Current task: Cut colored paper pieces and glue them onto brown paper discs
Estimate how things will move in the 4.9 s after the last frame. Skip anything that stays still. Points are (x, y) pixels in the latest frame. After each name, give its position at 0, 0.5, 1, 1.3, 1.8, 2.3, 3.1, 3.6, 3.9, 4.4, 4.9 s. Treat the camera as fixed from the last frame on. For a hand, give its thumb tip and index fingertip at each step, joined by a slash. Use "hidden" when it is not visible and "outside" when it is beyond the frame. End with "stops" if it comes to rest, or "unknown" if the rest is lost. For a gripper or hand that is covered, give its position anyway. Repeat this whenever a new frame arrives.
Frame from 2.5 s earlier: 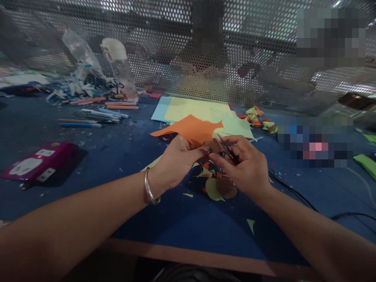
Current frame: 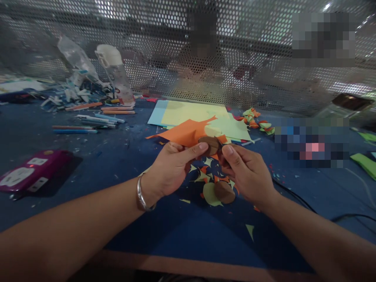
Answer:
orange paper sheet: (188, 132) (188, 132) (193, 138) (193, 137) (189, 128) (190, 131) (193, 133) (196, 132) (200, 134) (200, 135) (201, 136)
small brown paper disc: (209, 145) (208, 146) (206, 155) (209, 154) (205, 150) (206, 152) (205, 149) (204, 148) (203, 148) (204, 149) (205, 153)
small dark snips: (224, 146) (224, 146) (227, 149) (233, 147) (221, 146) (221, 147) (219, 151) stops
left hand: (215, 143)/(215, 139) (213, 144)/(215, 142) (217, 156)/(217, 146) (219, 153)/(215, 149) (216, 146)/(210, 148) (217, 150)/(214, 150) (217, 150)/(211, 152) (217, 150)/(210, 154) (215, 151)/(210, 154) (215, 153)/(203, 161) (219, 157)/(209, 164)
right hand: (225, 145)/(228, 167) (223, 147)/(228, 168) (215, 155)/(221, 158) (219, 153)/(222, 154) (220, 149)/(230, 169) (220, 149)/(227, 169) (222, 148)/(227, 169) (222, 148)/(229, 169) (222, 148)/(232, 169) (223, 149)/(234, 169) (223, 152)/(236, 170)

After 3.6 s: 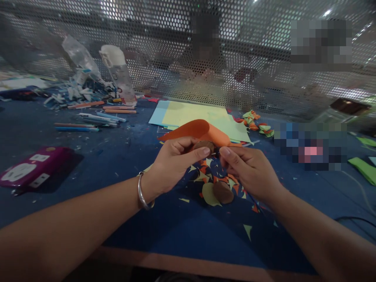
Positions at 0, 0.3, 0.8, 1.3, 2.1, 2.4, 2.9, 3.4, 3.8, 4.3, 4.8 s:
orange paper sheet: (196, 132) (200, 134) (201, 135) (202, 136) (202, 137) (202, 137) (194, 136) (190, 135) stops
small brown paper disc: (204, 148) (203, 148) (204, 149) (205, 153) (207, 154) (207, 155) (206, 156) (206, 155) (209, 158) stops
left hand: (217, 150)/(210, 154) (215, 151)/(210, 154) (215, 153)/(203, 161) (218, 156)/(209, 164) (216, 157)/(212, 155) (219, 158)/(210, 158) (216, 160)/(216, 157) (216, 160)/(218, 158) (220, 163)/(221, 163) (221, 162)/(223, 163) (219, 163)/(220, 162)
right hand: (222, 148)/(228, 170) (222, 148)/(231, 169) (222, 149)/(233, 169) (223, 152)/(235, 170) (223, 152)/(235, 171) (223, 152)/(235, 171) (222, 154)/(237, 172) (224, 151)/(236, 169) (224, 153)/(230, 164) (221, 157)/(226, 170) (225, 153)/(229, 168)

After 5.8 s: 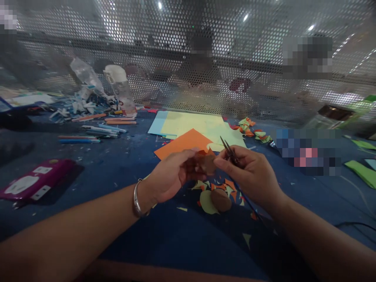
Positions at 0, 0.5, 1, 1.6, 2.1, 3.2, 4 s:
small dark snips: (230, 153) (217, 155) (216, 159) stops
left hand: (204, 149)/(211, 157) (210, 159)/(204, 161) (212, 162)/(209, 163) (213, 161)/(209, 162) (211, 162)/(210, 162) (211, 163)/(207, 168) (211, 165)/(209, 170)
right hand: (217, 159)/(222, 164) (217, 156)/(220, 168) (213, 162)/(218, 174) (215, 161)/(219, 175) (215, 162)/(221, 177) (216, 164)/(228, 178) (217, 165)/(228, 180)

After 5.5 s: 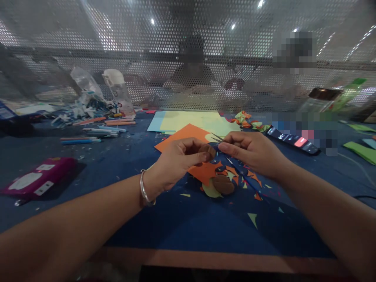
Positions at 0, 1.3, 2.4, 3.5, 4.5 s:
orange paper sheet: (184, 139) (190, 147) (187, 120) (199, 127) (199, 127)
small brown paper disc: (206, 153) (195, 171) stops
small dark snips: (221, 140) (259, 153) (264, 144) (257, 144) (247, 158)
left hand: (218, 155)/(213, 153) (182, 146)/(170, 134) (172, 118)/(167, 117) (167, 123)/(157, 111) (203, 171)/(201, 164)
right hand: (219, 145)/(226, 154) (250, 157)/(267, 160) (256, 149)/(268, 151) (251, 145)/(256, 143) (244, 160)/(252, 159)

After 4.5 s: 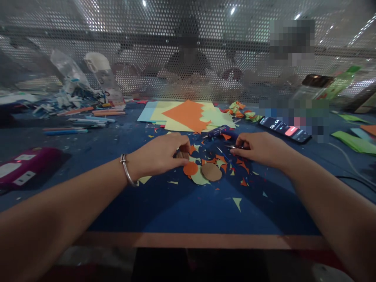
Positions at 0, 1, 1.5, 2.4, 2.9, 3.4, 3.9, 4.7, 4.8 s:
light green paper circle: (200, 175) (200, 176) (201, 166) (196, 137) (198, 145) (202, 150) stops
large brown paper disc: (211, 172) (210, 167) (213, 159) (217, 162) hidden hidden hidden hidden hidden
left hand: (191, 160)/(189, 153) (201, 176)/(196, 169) (197, 167)/(197, 166) (202, 144)/(194, 148) (209, 152)/(201, 145) (208, 151)/(210, 148) (209, 150)/(203, 151) (218, 161)/(206, 152) (216, 157)/(204, 151)
right hand: (234, 150)/(241, 149) (215, 174)/(214, 167) (222, 157)/(218, 158) (221, 157)/(218, 158) (216, 160)/(208, 153) (217, 161)/(208, 158) (218, 161)/(209, 159) (216, 153)/(216, 157) (215, 154)/(216, 158)

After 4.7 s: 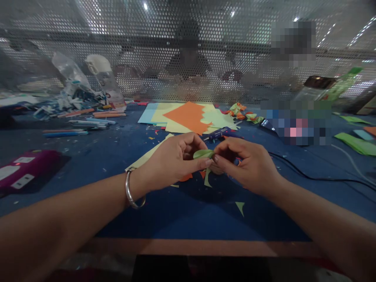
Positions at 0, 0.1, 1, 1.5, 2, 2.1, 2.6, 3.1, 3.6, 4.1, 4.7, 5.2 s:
light green paper circle: (203, 155) (203, 155) (202, 155) (205, 158) (207, 158) (208, 159) (208, 158) (208, 160) (204, 161) stops
left hand: (220, 164)/(208, 154) (219, 160)/(206, 154) (213, 160)/(204, 155) (215, 163)/(205, 165) (211, 163)/(206, 167) (211, 165)/(206, 169) (216, 162)/(204, 170) (216, 163)/(205, 173) (213, 168)/(205, 171) (202, 172)/(199, 172) (209, 167)/(205, 171) (207, 168)/(204, 174)
right hand: (218, 156)/(218, 160) (217, 157)/(218, 161) (214, 159)/(216, 160) (212, 161)/(216, 164) (212, 163)/(214, 168) (213, 163)/(214, 169) (216, 164)/(220, 170) (212, 161)/(216, 168) (209, 162)/(215, 169) (210, 166)/(215, 171) (216, 167)/(217, 172) (217, 167)/(216, 172)

